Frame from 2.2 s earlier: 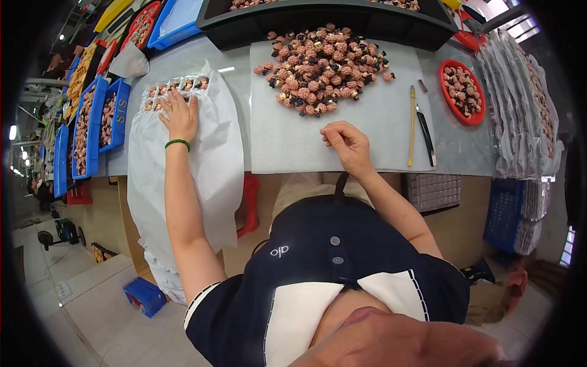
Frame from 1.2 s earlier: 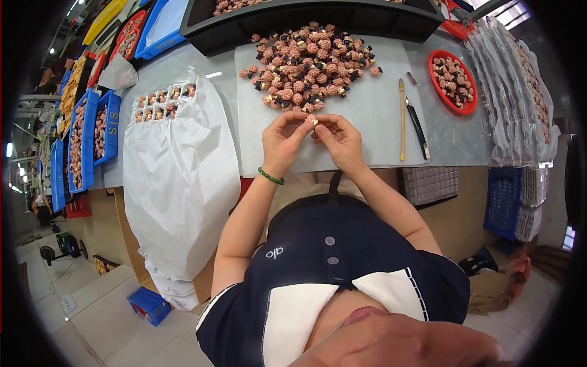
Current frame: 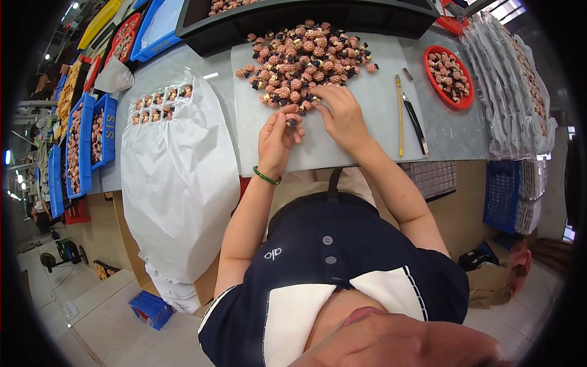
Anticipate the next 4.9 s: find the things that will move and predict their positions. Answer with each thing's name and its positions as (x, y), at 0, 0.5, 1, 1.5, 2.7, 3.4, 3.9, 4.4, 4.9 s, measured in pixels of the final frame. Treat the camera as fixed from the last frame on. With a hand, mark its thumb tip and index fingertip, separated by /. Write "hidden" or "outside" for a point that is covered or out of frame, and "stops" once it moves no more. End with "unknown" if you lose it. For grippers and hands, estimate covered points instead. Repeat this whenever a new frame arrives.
small pink and black figurine: (292, 122) (289, 124) (286, 126) (283, 128) (259, 133) hidden hidden hidden hidden
small pink and black figurine: (315, 101) (309, 128) (305, 126) (302, 125) (267, 127) hidden hidden hidden hidden
left hand: (280, 114)/(296, 107) (294, 123)/(306, 116) (299, 127)/(300, 116) (298, 133)/(293, 118) (275, 137)/(263, 114) (191, 106)/(169, 102) (262, 98)/(252, 94) (305, 125)/(307, 115) (305, 125)/(307, 111)
right hand: (323, 103)/(319, 89) (310, 134)/(313, 118) (313, 131)/(310, 123) (311, 135)/(315, 115) (307, 136)/(302, 127) (316, 130)/(309, 125) (319, 132)/(312, 127) (319, 131)/(317, 119) (315, 133)/(318, 111)

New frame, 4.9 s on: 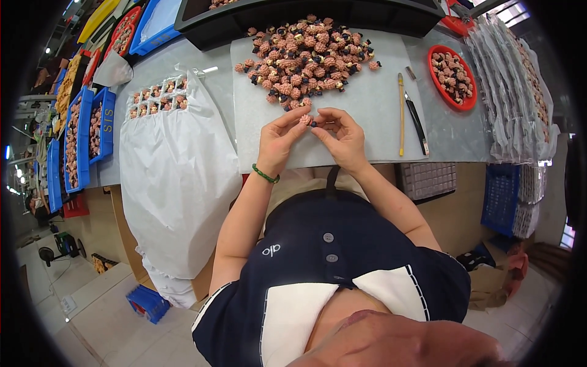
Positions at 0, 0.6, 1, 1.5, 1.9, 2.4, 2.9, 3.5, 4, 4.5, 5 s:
small pink and black figurine: (308, 120) (286, 128) (292, 128) (300, 128) (307, 128) (311, 129) (315, 130) hidden hidden hidden hidden
small pink and black figurine: hidden (301, 105) (314, 118) (332, 131) (325, 125) (327, 129) (321, 137) (118, 136) (128, 136) (136, 136) (136, 136)
left hand: (305, 124)/(307, 109) (278, 117)/(288, 103) (305, 117)/(311, 106) (324, 128)/(330, 125) (319, 131)/(318, 116) (311, 131)/(313, 113) (315, 134)/(313, 118) (123, 131)/(117, 125) (132, 131)/(126, 128) (210, 87)/(207, 76) (269, 103)/(266, 94)
right hand: (315, 132)/(319, 110) (314, 109)/(307, 96) (322, 129)/(314, 110) (345, 136)/(339, 127) (333, 133)/(335, 111) (336, 134)/(337, 114) (329, 138)/(326, 126) (307, 141)/(302, 135) (308, 136)/(302, 132) (327, 140)/(321, 133) (336, 143)/(332, 135)

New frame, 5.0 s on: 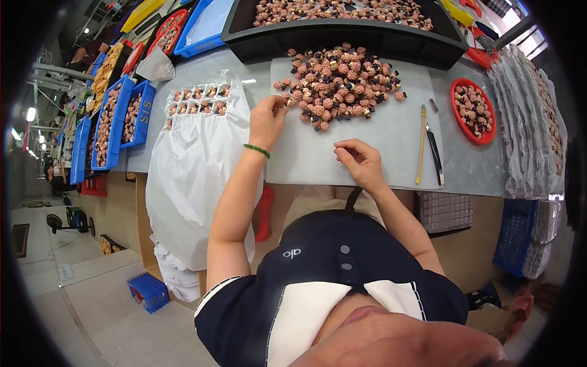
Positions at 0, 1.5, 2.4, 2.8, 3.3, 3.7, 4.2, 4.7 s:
small pink and black figurine: (289, 102) (324, 140) (315, 141) (304, 143) (312, 143) stops
small pink and black figurine: hidden hidden (315, 126) (316, 125) (329, 139) stops
left hand: (287, 113)/(286, 105) (317, 137)/(322, 132) (304, 131)/(315, 129) (297, 128)/(307, 124) (325, 142)/(329, 135) (324, 139)/(323, 132) (325, 147)/(326, 133) (324, 141)/(328, 130)
right hand: (339, 152)/(336, 146) (328, 147)/(331, 133) (338, 133)/(340, 119) (321, 133)/(322, 121) (332, 137)/(330, 126) (334, 145)/(333, 136) (340, 147)/(341, 131) (340, 148)/(341, 134)

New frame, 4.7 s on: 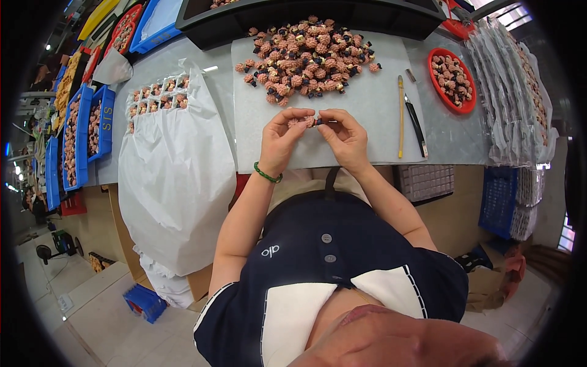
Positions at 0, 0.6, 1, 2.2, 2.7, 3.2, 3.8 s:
small pink and black figurine: (293, 124) (304, 117) (303, 124) hidden hidden hidden hidden
small pink and black figurine: (312, 121) (312, 125) (300, 132) hidden (143, 125) stops
small pink and black figurine: hidden hidden (290, 114) (290, 114) (302, 116) (310, 123) (296, 116)
left hand: (303, 124)/(307, 111) (303, 122)/(305, 103) (305, 136)/(302, 114) (163, 102)/(158, 94) (299, 120)/(296, 111) (301, 123)/(305, 111) (286, 119)/(292, 109)
right hand: (322, 129)/(321, 113) (321, 130)/(319, 117) (312, 130)/(310, 121) (316, 128)/(309, 130) (323, 119)/(319, 111) (315, 130)/(320, 113) (311, 125)/(311, 111)

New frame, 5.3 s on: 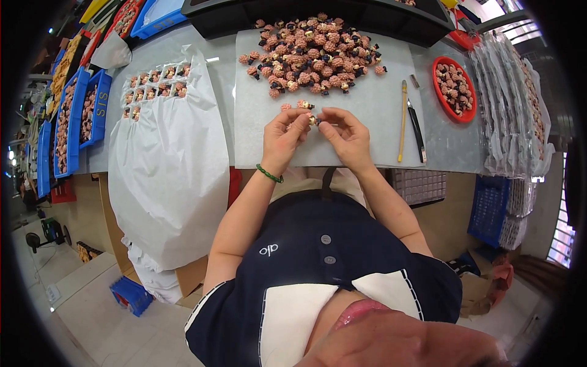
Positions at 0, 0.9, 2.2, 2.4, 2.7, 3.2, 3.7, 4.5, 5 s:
yellow wooden stick tool: (403, 120) (403, 120) (372, 93) (368, 103) (381, 137) (404, 126) stops
small pink and black figurine: hidden hidden (294, 131) (294, 130) (295, 129) (298, 128) (297, 129) (312, 124) (187, 113)
small pink and black figurine: (312, 119) (323, 123) (313, 127) (311, 123) (310, 124) (316, 124) (316, 127) (319, 134) (196, 102)
left hand: (306, 118)/(309, 113) (317, 126)/(320, 116) (307, 123)/(311, 122) (305, 122)/(311, 120) (305, 123)/(310, 116) (311, 130)/(313, 114) (312, 136)/(313, 113) (314, 136)/(311, 116) (202, 108)/(195, 89)
right hand: (326, 124)/(327, 111) (341, 127)/(345, 112) (340, 100)/(334, 107) (331, 112)/(330, 116) (367, 109)/(364, 102) (343, 129)/(346, 110) (325, 133)/(329, 124) (325, 131)/(324, 123) (302, 144)/(299, 137)

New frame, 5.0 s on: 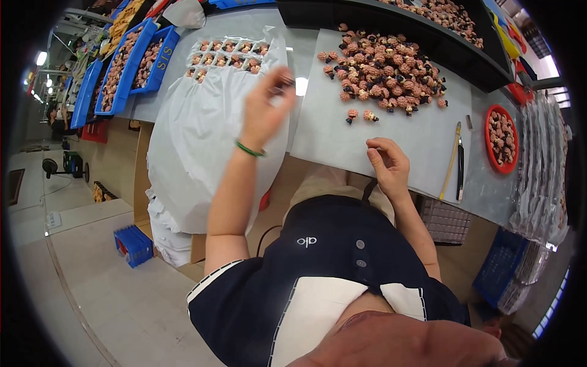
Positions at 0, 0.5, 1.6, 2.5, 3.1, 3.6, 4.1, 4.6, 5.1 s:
small pink and black figurine: (286, 83) hidden (219, 79) (219, 79) (219, 79) (219, 79) (219, 79) hidden hidden
small pink and black figurine: (351, 116) (351, 116) (371, 137) (363, 138) (359, 138) (364, 131) hidden hidden hidden
small pink and black figurine: (371, 116) (371, 116) (371, 116) (365, 124) (372, 143) (370, 150) (366, 146) hidden hidden
left hand: (292, 89)/(289, 70) (226, 74)/(209, 66) (379, 137)/(381, 130) (364, 122)/(370, 122) (379, 146)/(383, 132) (377, 138)/(382, 122) (369, 154)/(369, 127) (233, 80)/(227, 74) (245, 57)/(224, 51)
right hand: (371, 150)/(369, 144) (371, 152)/(371, 148) (388, 152)/(391, 142) (385, 136)/(387, 129) (389, 154)/(399, 137) (391, 156)/(391, 145) (378, 149)/(376, 142) (376, 149)/(374, 145) (378, 151)/(377, 147)

